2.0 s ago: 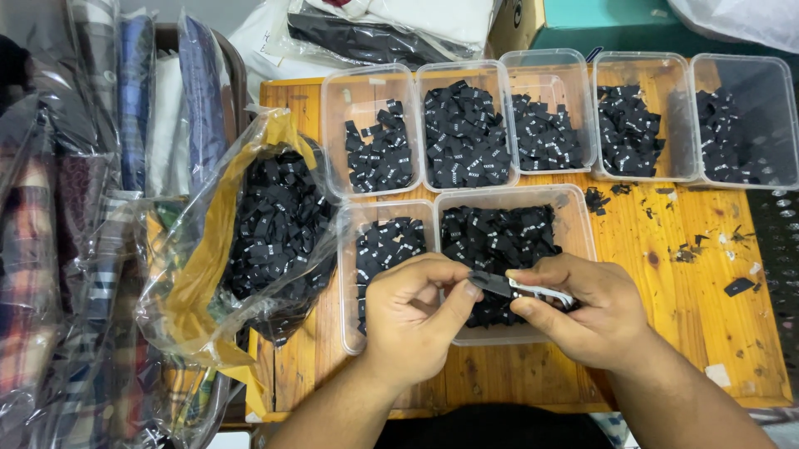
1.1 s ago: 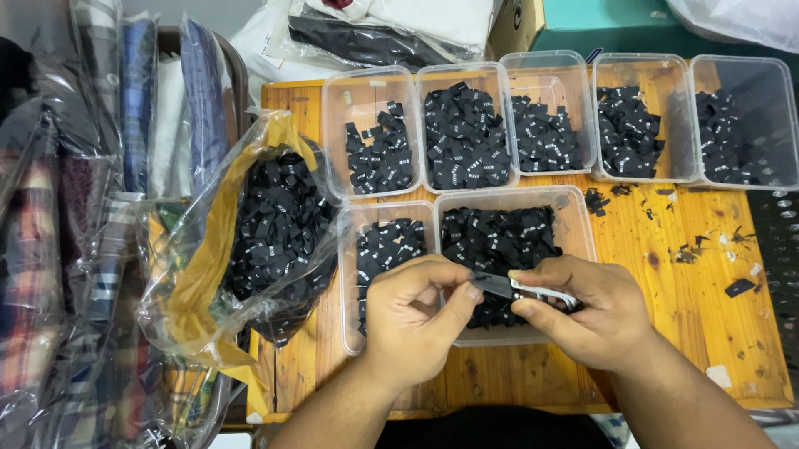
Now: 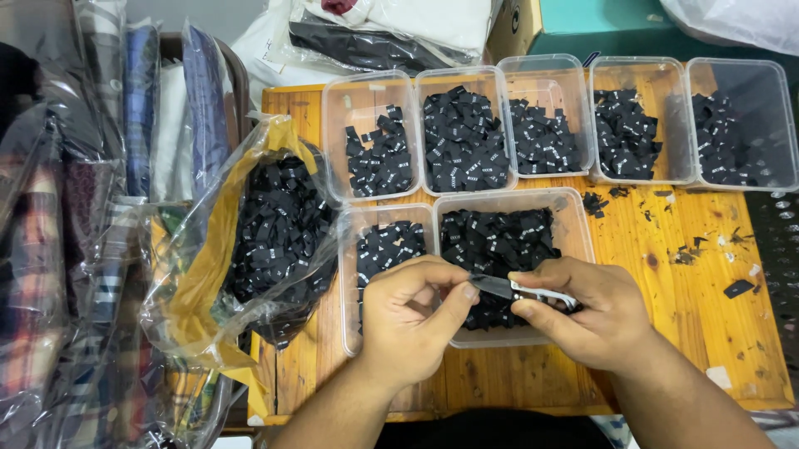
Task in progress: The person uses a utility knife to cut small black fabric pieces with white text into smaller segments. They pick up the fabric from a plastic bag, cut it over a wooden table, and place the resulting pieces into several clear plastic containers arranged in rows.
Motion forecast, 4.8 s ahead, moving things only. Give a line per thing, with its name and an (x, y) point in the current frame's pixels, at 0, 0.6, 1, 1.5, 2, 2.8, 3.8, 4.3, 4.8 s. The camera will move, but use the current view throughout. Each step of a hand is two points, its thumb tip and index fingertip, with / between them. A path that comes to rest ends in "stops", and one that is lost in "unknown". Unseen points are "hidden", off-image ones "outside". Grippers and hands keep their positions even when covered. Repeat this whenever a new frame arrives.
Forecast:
black and silver thread snips: (524, 292) (523, 293) (523, 292) (531, 285) (537, 265) (524, 281) (520, 284) (525, 275) (533, 277)
small black fabric label: (474, 282) (475, 284) (475, 283) (480, 280) (464, 258) (467, 266) (462, 265) (472, 265) (493, 273)
left hand: (472, 284)/(471, 286) (477, 287)/(475, 290) (477, 286)/(475, 291) (478, 285)/(479, 289) (462, 270)/(461, 242) (456, 272)/(460, 263) (458, 272)/(460, 268) (460, 271)/(464, 260) (486, 296)/(495, 255)
right hand: (518, 308)/(520, 279) (518, 310)/(518, 279) (518, 308)/(519, 279) (530, 299)/(527, 274) (537, 276)/(535, 257) (522, 296)/(520, 270) (516, 296)/(515, 273) (527, 287)/(524, 268) (554, 299)/(529, 272)

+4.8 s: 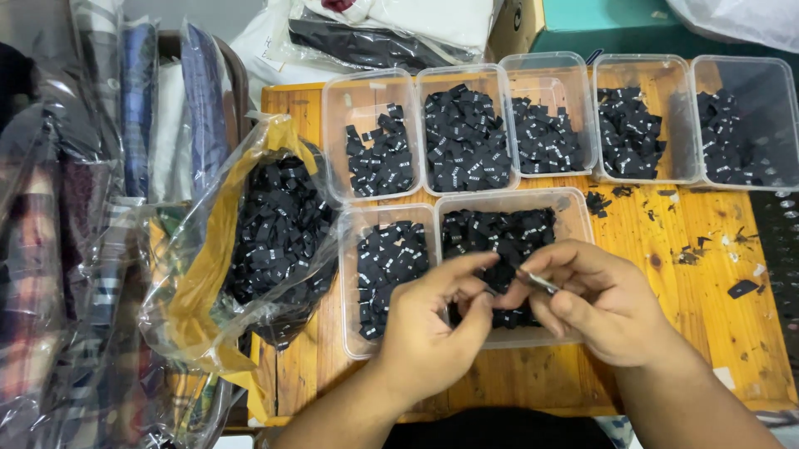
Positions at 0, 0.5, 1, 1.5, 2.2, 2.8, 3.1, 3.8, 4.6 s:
black and silver thread snips: (534, 279) (547, 258) (567, 261) (564, 291) (549, 298) (526, 272) (523, 272) (517, 284) (521, 286)
small black fabric label: (494, 274) (497, 270) (499, 264) hidden hidden (471, 266) stops
left hand: (487, 298)/(496, 257) (490, 292)/(504, 293) (476, 301)/(502, 271) (500, 303)/(517, 272) (503, 302)/(521, 297) (476, 280)/(463, 262) (472, 279)/(462, 262) (464, 278)/(465, 270) (464, 278)/(468, 273)
right hand: (556, 301)/(530, 274) (552, 280)/(542, 245) (547, 276)/(544, 248) (527, 298)/(534, 300) (512, 309)/(513, 310) (529, 282)/(509, 265) (528, 285)/(514, 270) (515, 297)/(508, 273) (517, 301)/(514, 274)

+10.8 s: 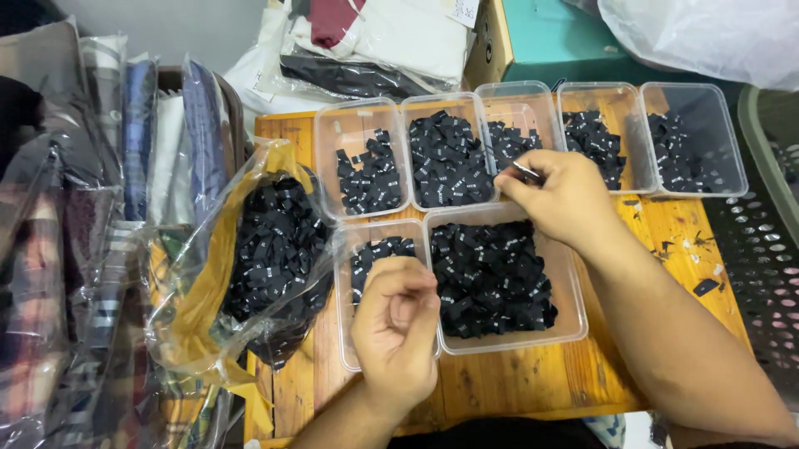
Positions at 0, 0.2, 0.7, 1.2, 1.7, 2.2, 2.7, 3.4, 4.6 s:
black and silver thread snips: (526, 172) (510, 164) (564, 218) (501, 313) (489, 317) (493, 318) (546, 235) (520, 246) (559, 252)
left hand: (431, 291)/(430, 287) (438, 295)/(442, 298) (444, 297)/(435, 285) (440, 312)/(418, 299) (456, 322)/(430, 305) (463, 324)/(435, 310) (445, 280)/(446, 267) (458, 303)/(454, 272) (514, 268)/(509, 246)
right hand: (500, 179)/(503, 184) (492, 169)/(491, 154) (541, 235)/(534, 198) (494, 336)/(491, 289) (487, 335)/(487, 292) (489, 337)/(490, 293) (528, 252)/(543, 213) (516, 266)/(510, 235) (524, 259)/(524, 257)

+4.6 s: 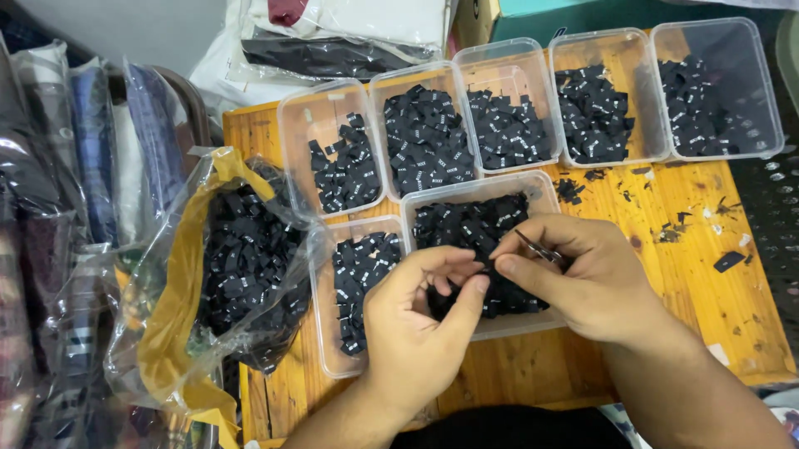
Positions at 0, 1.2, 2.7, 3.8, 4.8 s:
black and silver thread snips: (539, 251) (493, 270) (494, 273) (496, 275) (502, 270)
small black fabric label: (486, 266) (441, 256) (438, 264) stops
left hand: (480, 279)/(473, 255) (429, 267)/(435, 254) (435, 276)/(431, 266) (435, 277)/(433, 271) (435, 278)/(439, 276)
right hand: (500, 261)/(500, 259) (484, 284)/(476, 254) (488, 287)/(485, 262) (488, 288)/(488, 264) (499, 283)/(496, 260)

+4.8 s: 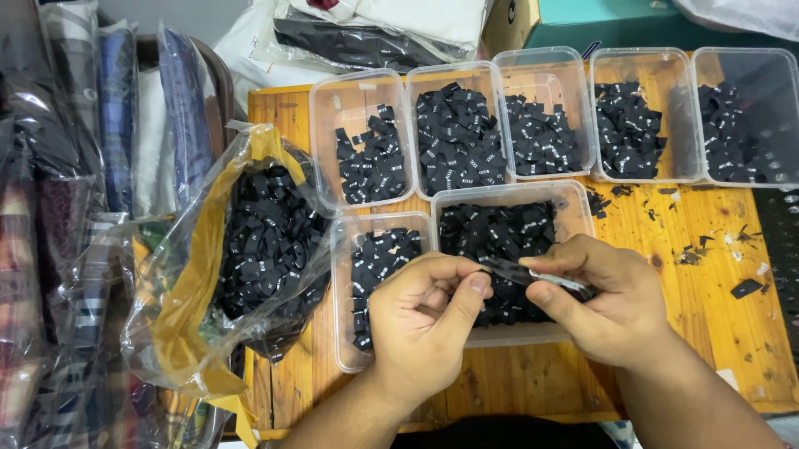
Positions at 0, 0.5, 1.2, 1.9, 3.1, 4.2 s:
black and silver thread snips: (537, 277) (532, 282) (561, 256) (557, 269) (517, 282) (516, 288)
small black fabric label: (486, 269) (485, 271) (498, 245) (520, 247) (470, 266) (476, 276)
left hand: (480, 279)/(484, 277) (483, 280)/(480, 276) (471, 281)/(490, 254) (496, 299)/(500, 247) (467, 276)/(453, 272) (475, 284)/(458, 282)
right hand: (534, 289)/(531, 266) (523, 294)/(524, 274) (563, 272)/(554, 245) (534, 277)/(541, 279) (515, 294)/(511, 282) (511, 301)/(503, 282)

